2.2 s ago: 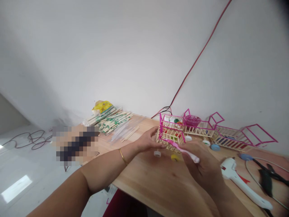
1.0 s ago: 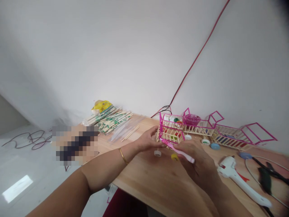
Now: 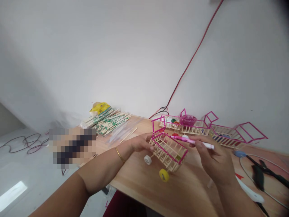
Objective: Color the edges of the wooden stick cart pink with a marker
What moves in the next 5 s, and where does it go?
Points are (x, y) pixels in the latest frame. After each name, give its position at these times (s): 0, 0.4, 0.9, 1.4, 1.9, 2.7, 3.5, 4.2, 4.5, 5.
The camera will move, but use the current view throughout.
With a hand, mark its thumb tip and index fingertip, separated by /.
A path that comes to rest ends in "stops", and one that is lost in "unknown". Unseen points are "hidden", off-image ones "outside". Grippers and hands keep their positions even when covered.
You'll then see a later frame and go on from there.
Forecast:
wooden stick cart with pink edges: (166, 150) (165, 157) (166, 156) (165, 152) (162, 134) (166, 129) (162, 126) stops
pink and white marker: (193, 142) (189, 143) (193, 140) (200, 136) (190, 131) (192, 133) (188, 145) (186, 145) stops
left hand: (153, 151)/(165, 140) (149, 150)/(167, 147) (150, 147)/(166, 146) (149, 142)/(167, 141) (147, 129)/(162, 131) (166, 147)/(163, 122) (165, 140)/(158, 120) (166, 140)/(158, 121) (166, 140)/(158, 121) (165, 142)/(156, 119)
right hand: (195, 142)/(190, 138) (189, 143)/(184, 140) (196, 141)/(190, 137) (199, 139)/(192, 134) (179, 148)/(185, 136) (172, 143)/(182, 135) (188, 151)/(183, 139) (186, 150)/(181, 140) (185, 150)/(180, 140) (184, 149)/(178, 141)

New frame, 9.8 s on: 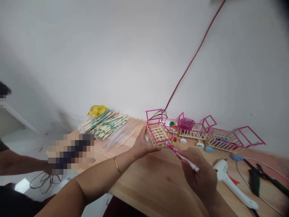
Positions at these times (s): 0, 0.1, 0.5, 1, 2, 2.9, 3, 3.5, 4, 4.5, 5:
wooden stick cart with pink edges: (159, 133) (160, 133) (159, 133) (162, 138) (165, 144) (166, 144) (166, 144) (164, 140) (165, 144) (162, 139) (164, 142)
pink and white marker: (183, 157) (185, 158) (187, 154) (184, 157) (177, 156) (177, 156) (177, 156) (175, 158) stops
left hand: (161, 150)/(152, 125) (161, 149)/(151, 125) (162, 150)/(152, 125) (163, 155)/(155, 126) (166, 161)/(158, 131) (166, 161)/(158, 131) (166, 161)/(158, 131) (165, 158)/(155, 128) (166, 163)/(157, 131) (164, 157)/(154, 128) (165, 161)/(155, 129)
right hand: (183, 159)/(178, 152) (184, 159)/(179, 152) (187, 155)/(182, 149) (184, 160)/(180, 153) (178, 160)/(173, 152) (179, 161)/(174, 153) (178, 161)/(173, 153) (176, 162)/(171, 155) stops

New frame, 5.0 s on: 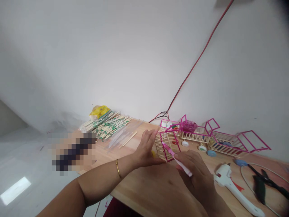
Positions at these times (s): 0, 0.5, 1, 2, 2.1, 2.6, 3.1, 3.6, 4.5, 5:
wooden stick cart with pink edges: (167, 144) (165, 142) (163, 138) (161, 136) (162, 137) (163, 138) (164, 139) (168, 148) (170, 150) (170, 151)
pink and white marker: (178, 161) (177, 161) (176, 163) (177, 163) (177, 163) (176, 163) (178, 163) (189, 150) (189, 151) (186, 153)
left hand: (166, 164)/(158, 131) (166, 161)/(156, 129) (164, 157)/(154, 126) (163, 154)/(152, 124) (163, 156)/(153, 125) (164, 158)/(155, 126) (163, 161)/(156, 127) (162, 168)/(162, 132) (164, 172)/(164, 135) (165, 172)/(164, 135)
right hand: (178, 165)/(174, 157) (178, 165)/(173, 157) (177, 166)/(172, 159) (178, 166)/(173, 160) (178, 166)/(172, 159) (177, 167)/(172, 159) (179, 165)/(175, 159) (189, 153)/(186, 146) (187, 154)/(185, 148) (185, 155)/(183, 149)

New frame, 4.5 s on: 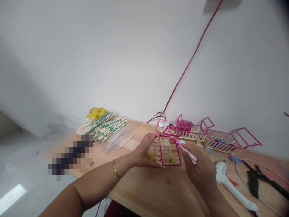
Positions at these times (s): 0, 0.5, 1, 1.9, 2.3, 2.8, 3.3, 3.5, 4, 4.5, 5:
pink and white marker: (185, 149) (183, 151) (183, 151) (181, 151) (180, 152) (184, 149) (185, 152) (182, 152) (184, 151) (197, 150) (193, 149)
left hand: (162, 171)/(161, 135) (163, 172)/(161, 135) (163, 171)/(161, 135) (163, 173)/(161, 135) (163, 173)/(161, 136) (162, 170)/(160, 135) (160, 173)/(160, 135) (160, 175)/(161, 136) (160, 175)/(162, 137) (160, 168)/(161, 134) (157, 164)/(162, 133)
right hand: (184, 152)/(181, 147) (182, 154)/(179, 147) (182, 153)/(179, 148) (182, 154)/(179, 149) (180, 155)/(177, 149) (183, 152)/(180, 147) (185, 155)/(183, 148) (183, 156)/(179, 149) (183, 156)/(180, 148) (195, 150)/(192, 146) (194, 149)/(189, 146)

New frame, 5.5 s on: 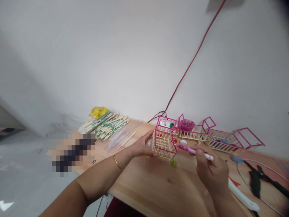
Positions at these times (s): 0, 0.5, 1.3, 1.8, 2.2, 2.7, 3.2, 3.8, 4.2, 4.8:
wooden stick cart with pink edges: (163, 143) (162, 141) (164, 145) (160, 143) (161, 143) (159, 140) (157, 136) stops
pink and white marker: (195, 152) (200, 144) (188, 141) (204, 147) (190, 147) (187, 155) (187, 155) (183, 155) (182, 155) (179, 156)
left hand: (157, 160)/(161, 131) (154, 151)/(161, 132) (157, 166)/(164, 132) (156, 155)/(162, 133) (157, 157)/(161, 132) (157, 155)/(159, 130) (158, 150)/(156, 126) (159, 151)/(156, 126) stops
right hand: (198, 150)/(192, 150) (192, 149)/(191, 143) (170, 158)/(181, 140) (209, 154)/(198, 142) (194, 150)/(187, 144) (191, 155)/(183, 151) (190, 158)/(181, 151) (184, 157)/(177, 151) (182, 157)/(176, 151) (181, 157)/(175, 152)

